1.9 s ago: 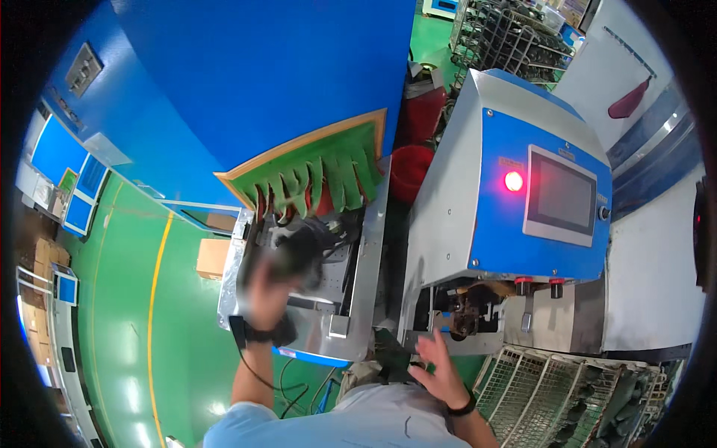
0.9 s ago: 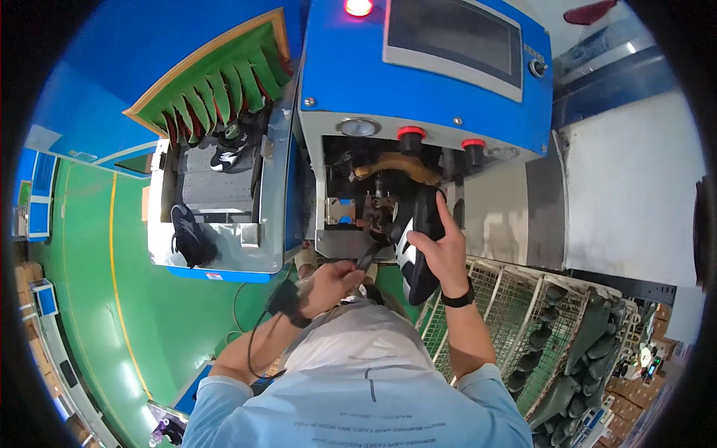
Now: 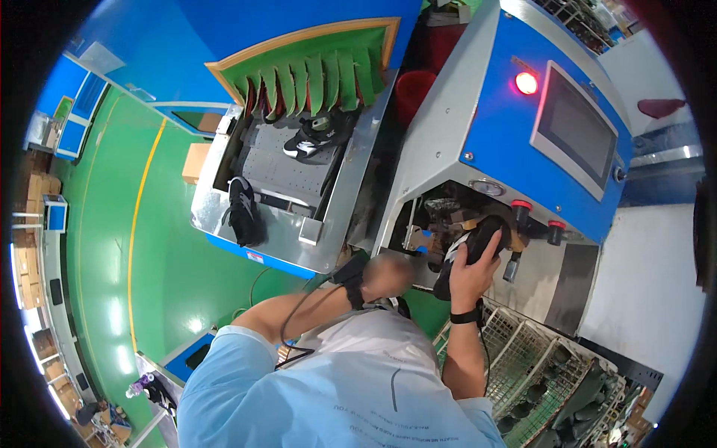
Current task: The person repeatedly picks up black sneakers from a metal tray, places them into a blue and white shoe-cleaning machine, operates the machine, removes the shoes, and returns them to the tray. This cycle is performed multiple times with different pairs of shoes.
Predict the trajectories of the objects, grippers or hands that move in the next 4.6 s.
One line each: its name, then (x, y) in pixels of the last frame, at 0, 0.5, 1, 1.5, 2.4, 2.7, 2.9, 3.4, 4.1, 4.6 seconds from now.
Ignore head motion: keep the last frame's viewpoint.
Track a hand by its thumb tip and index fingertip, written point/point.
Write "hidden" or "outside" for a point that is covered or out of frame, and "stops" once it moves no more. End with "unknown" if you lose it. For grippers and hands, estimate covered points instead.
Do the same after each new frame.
black and white sneaker: (244, 211) (244, 211) (244, 211) (244, 211) (244, 211) (244, 211) (244, 211) (244, 211) (197, 347) hidden
black and white sneaker: (468, 253) (409, 334) (392, 314) (393, 322) (426, 320) (428, 339) (423, 332) (304, 248) (216, 344) hidden
green shoe last: hidden (468, 265) (468, 265) (480, 258) outside hidden hidden hidden hidden hidden
left hand: (408, 271)/(407, 279) (416, 305)/(411, 314) (392, 309)/(391, 304) (398, 329)/(387, 321) (424, 320)/(421, 305) (410, 341)/(418, 327) (408, 339)/(412, 322) (296, 270)/(285, 266) (228, 366)/(220, 367) (210, 374)/(206, 373)
right hand: (463, 249)/(502, 232) (443, 315)/(452, 301) (473, 349)/(481, 334) (477, 299)/(485, 285) outside outside outside (490, 363)/(501, 359) (398, 294)/(393, 277) (401, 293)/(397, 276)

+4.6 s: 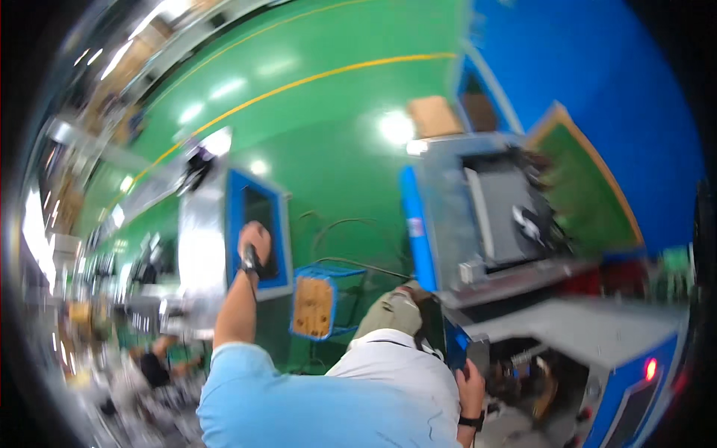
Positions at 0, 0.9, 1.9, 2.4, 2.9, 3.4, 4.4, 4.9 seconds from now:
black and white sneaker: (536, 227) (537, 263) (502, 434) (524, 403) (535, 401) (532, 409) (467, 380) (431, 428)
green shoe last: hidden hidden hidden hidden hidden hidden (513, 389) outside
left hand: (264, 231)/(261, 226) (519, 268)/(522, 254) (469, 396)/(457, 384) (475, 366)/(466, 357) (474, 368)/(467, 360) (514, 419)/(531, 405) (463, 364)/(463, 361) (441, 409)/(455, 400)
right hand: (458, 373)/(468, 361) (468, 377)/(486, 373) (501, 430)/(522, 427) (524, 391)/(547, 397) (525, 391)/(550, 407) (507, 398)/(516, 409) (521, 383)/(519, 384) outside

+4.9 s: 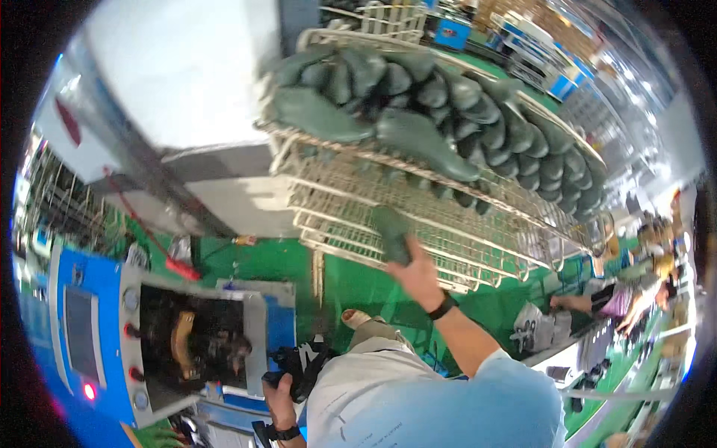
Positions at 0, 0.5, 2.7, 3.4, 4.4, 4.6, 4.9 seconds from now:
black and white sneaker: (300, 364) (329, 330) outside stops
black and white sneaker: hidden hidden (252, 373) (237, 325) (231, 347) (277, 372) (307, 379)
green shoe last: hidden hidden (204, 447) hidden (167, 411) (167, 411) (180, 377)
left hand: (290, 377)/(278, 369) (319, 339)/(305, 337) (246, 417)/(235, 404) (244, 378)/(253, 376) (229, 373)/(254, 366) (252, 372)/(280, 374) (276, 391)/(285, 387)
right hand: (389, 265)/(410, 233) (514, 216)/(523, 209) (205, 394)/(213, 402) (214, 349)/(183, 331) (249, 361)/(218, 349) (287, 382)/(257, 367) (228, 376)/(222, 359)

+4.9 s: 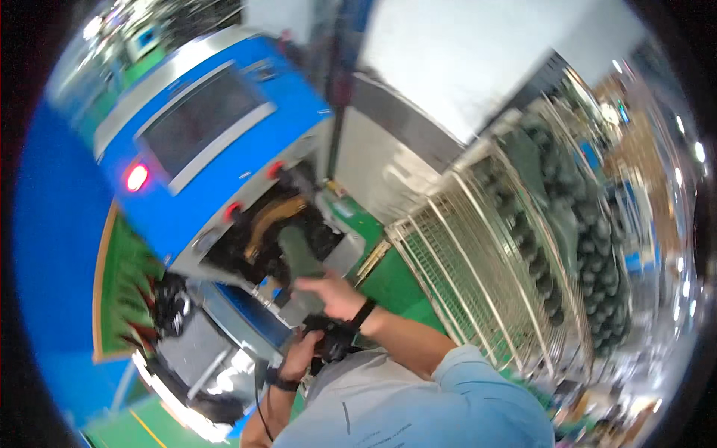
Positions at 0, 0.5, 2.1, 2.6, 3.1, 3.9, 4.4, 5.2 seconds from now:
black and white sneaker: (215, 407) hidden outside hidden hidden hidden hidden hidden
black and white sneaker: (330, 337) (381, 313) outside hidden hidden hidden hidden hidden
black and white sneaker: (173, 310) (173, 310) (173, 310) (173, 310) (183, 306) (277, 326) (333, 289) (305, 258)
green shoe last: (301, 261) (564, 299) hidden hidden hidden hidden hidden hidden
left hand: (319, 331)/(324, 332) (371, 310)/(361, 305) outside outside (177, 315)/(173, 312) (289, 355)/(246, 332) (333, 306)/(327, 312) (302, 332)/(298, 335)
right hand: (306, 290)/(302, 270) (530, 313)/(546, 311) (318, 310)/(305, 300) (319, 310)/(302, 301) (372, 314)/(370, 296) (273, 310)/(250, 287) (336, 280)/(313, 250) (291, 263)/(280, 222)

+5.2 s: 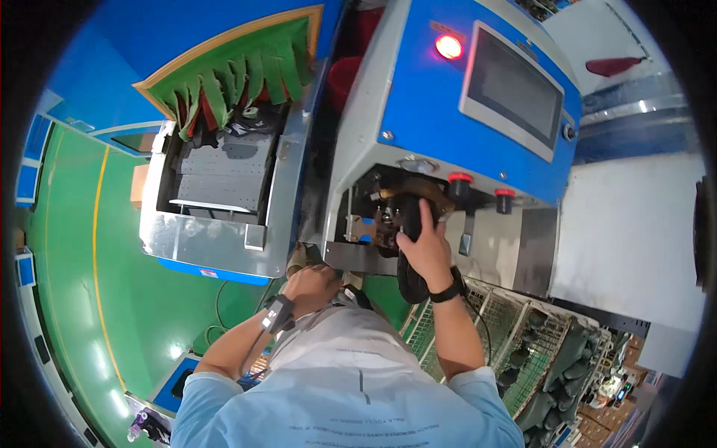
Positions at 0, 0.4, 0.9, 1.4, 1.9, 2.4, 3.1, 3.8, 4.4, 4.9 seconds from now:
black and white sneaker: (412, 246) (408, 237) (402, 283) (346, 306) (363, 330) (410, 355) (382, 327) (196, 220) (194, 224) (193, 227)
black and white sneaker: (204, 134) (204, 134) (204, 134) (204, 134) (204, 134) (204, 134) (204, 134) (204, 134) (203, 142) (356, 283)
green shoe last: hidden hidden (415, 231) (400, 251) (448, 354) hidden hidden hidden hidden hidden
left hand: (340, 283)/(331, 278) (332, 273)/(324, 271) (370, 270)/(367, 282) (353, 304)/(344, 297) (363, 341)/(366, 311) (415, 365)/(423, 352) (375, 340)/(372, 316) (197, 236)/(183, 223) (212, 163)/(197, 151) (315, 283)/(301, 238)
right hand: (399, 236)/(427, 202) (400, 227)/(437, 200) (383, 306)/(402, 281) (405, 256)/(407, 243) (429, 361)/(452, 358) outside (451, 410)/(460, 414) (379, 310)/(389, 292) (366, 290)/(380, 270) (359, 295)/(362, 230)

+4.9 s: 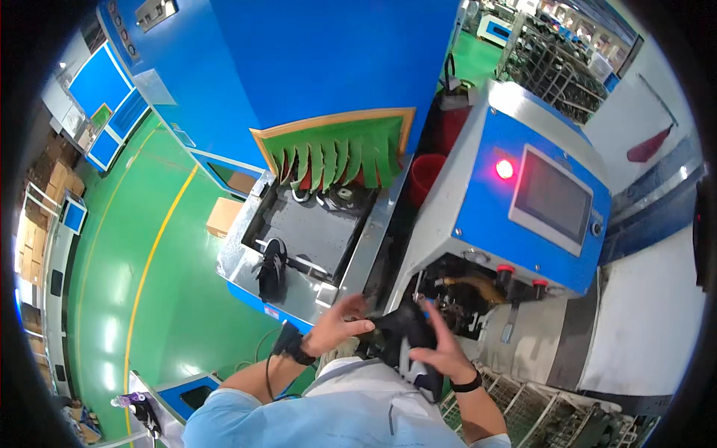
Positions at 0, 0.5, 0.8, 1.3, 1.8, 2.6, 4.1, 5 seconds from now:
black and white sneaker: (272, 269) (272, 269) (272, 269) (272, 269) (272, 269) (272, 269) (230, 336) hidden
black and white sneaker: (410, 345) (468, 390) (481, 346) (464, 320) (463, 321) (395, 359) (250, 338) hidden
green shoe last: hidden (443, 355) hidden hidden hidden (480, 363) hidden hidden
left hand: (377, 338)/(372, 302) (437, 391)/(429, 383) (431, 361)/(425, 360) (423, 327)/(423, 332) (419, 335)/(413, 339) (395, 346)/(397, 343) (252, 361)/(244, 359) (308, 269)/(308, 250)
right hand: (410, 354)/(423, 304) (477, 374)/(459, 372) (486, 339)/(500, 316) (464, 307)/(485, 285) (455, 325)/(487, 311) (481, 377)/(482, 362) (424, 333)/(423, 328) (423, 365)/(432, 350)

